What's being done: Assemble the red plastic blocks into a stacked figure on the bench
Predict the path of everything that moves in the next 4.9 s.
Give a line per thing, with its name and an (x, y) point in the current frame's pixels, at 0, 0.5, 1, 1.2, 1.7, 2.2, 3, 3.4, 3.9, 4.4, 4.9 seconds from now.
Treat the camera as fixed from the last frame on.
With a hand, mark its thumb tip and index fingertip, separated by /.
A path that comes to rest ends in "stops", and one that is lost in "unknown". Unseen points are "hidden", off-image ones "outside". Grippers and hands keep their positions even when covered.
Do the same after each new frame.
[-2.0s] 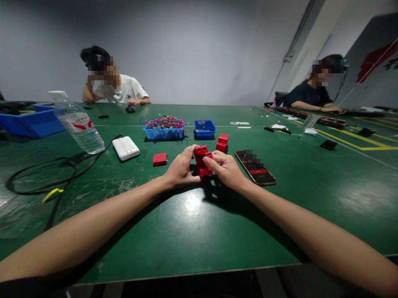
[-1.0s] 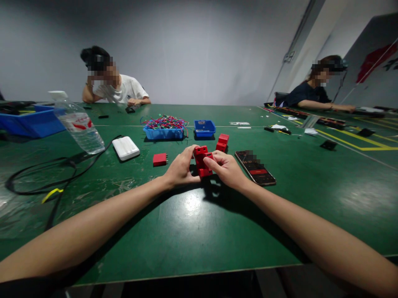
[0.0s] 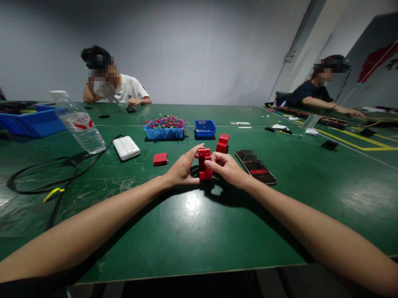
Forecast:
red plastic block assembly: (205, 164) (211, 154) (210, 155) (208, 156) (207, 158) (200, 160) stops
flat red plastic piece with pins: (160, 158) (160, 158) (176, 158) (182, 158) (198, 157) (203, 157) (211, 158) (216, 152) (217, 156) stops
left hand: (205, 180)/(206, 147) (201, 167)/(192, 149) (188, 157)/(175, 154) (188, 159)/(184, 152) (202, 177)/(199, 143) (202, 179)/(199, 147) (201, 175)/(195, 148) (203, 177)/(198, 148) stops
right hand: (205, 162)/(215, 167) (209, 154)/(218, 146) (210, 155)/(215, 147) (208, 155)/(213, 148) (209, 156)/(212, 149) (210, 156)/(201, 150) (208, 163)/(210, 155) (221, 146)/(220, 148) (220, 145)/(220, 150) (216, 147)/(215, 152) (220, 144)/(220, 149)

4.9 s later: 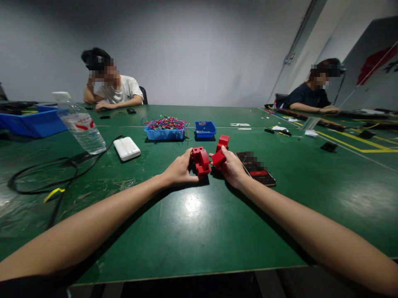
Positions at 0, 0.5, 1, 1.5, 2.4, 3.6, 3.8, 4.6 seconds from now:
right hand: (220, 145)/(220, 151) (226, 147)/(218, 152) (225, 147)/(217, 151) (215, 147)/(213, 155) (217, 148)/(212, 152) (218, 145)/(217, 155) (214, 150)/(217, 151) (210, 157)/(217, 149)

